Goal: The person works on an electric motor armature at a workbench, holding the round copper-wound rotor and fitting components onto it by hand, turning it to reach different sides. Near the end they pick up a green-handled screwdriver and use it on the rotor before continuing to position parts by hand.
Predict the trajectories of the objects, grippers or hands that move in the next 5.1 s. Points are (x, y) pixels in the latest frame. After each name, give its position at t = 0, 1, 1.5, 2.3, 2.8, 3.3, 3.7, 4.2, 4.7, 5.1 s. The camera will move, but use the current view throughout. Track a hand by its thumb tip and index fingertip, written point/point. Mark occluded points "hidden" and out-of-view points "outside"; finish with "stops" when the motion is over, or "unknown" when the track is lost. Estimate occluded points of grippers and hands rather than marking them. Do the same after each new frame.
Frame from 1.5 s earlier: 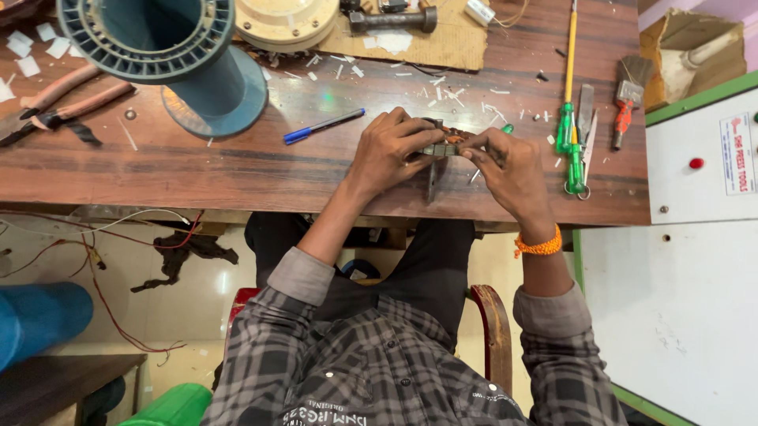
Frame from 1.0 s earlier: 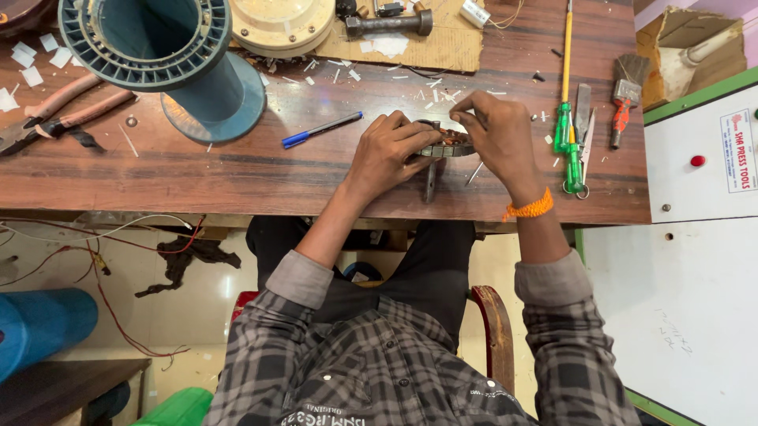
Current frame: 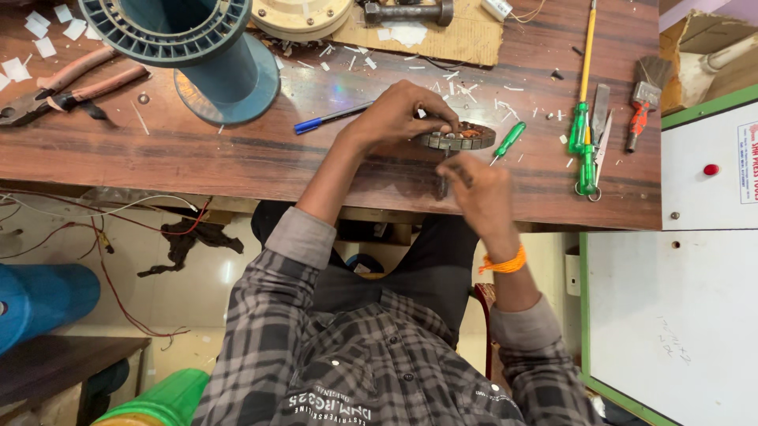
left hand: (450, 133)/(459, 121) (443, 155)/(456, 131) (446, 159)/(455, 133) (442, 137)/(451, 127) (448, 135)/(456, 126) (442, 158)/(456, 135) (446, 159)/(456, 134) (464, 132)/(449, 113) (447, 139)/(453, 129) (448, 139)/(460, 128)
right hand: (439, 168)/(446, 166) (473, 127)/(479, 126) (478, 121)/(485, 121) (442, 153)/(453, 148) (433, 184)/(440, 185) (487, 174)/(490, 170) (479, 125)/(486, 123) (462, 103)/(474, 100) (451, 158)/(461, 152) (457, 172)/(467, 172)

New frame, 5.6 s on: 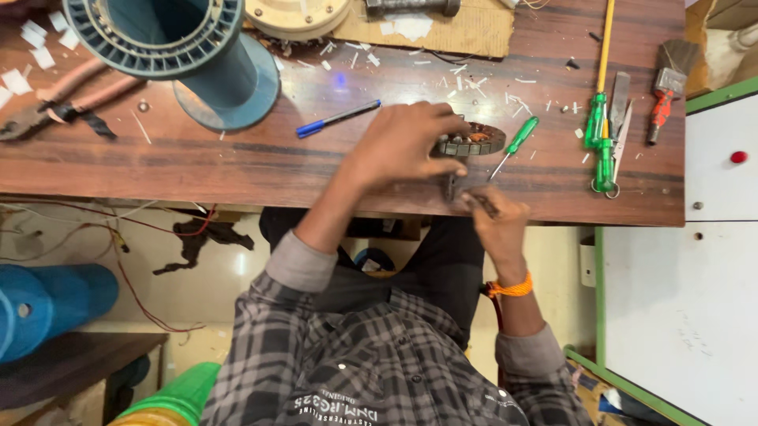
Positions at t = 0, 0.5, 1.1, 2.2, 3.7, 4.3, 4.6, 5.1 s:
left hand: (457, 167)/(460, 132) (456, 157)/(460, 129) (457, 163)/(461, 131) (456, 151)/(463, 125) (448, 161)/(454, 128) (457, 164)/(454, 131) (464, 116)/(457, 93) (451, 136)/(462, 125)
right hand: (468, 195)/(472, 194) (504, 152)/(504, 145) (471, 86)/(477, 82) (455, 176)/(461, 175) (488, 150)/(484, 142) (466, 99)/(467, 93) (464, 87)/(470, 81) (457, 165)/(462, 157)

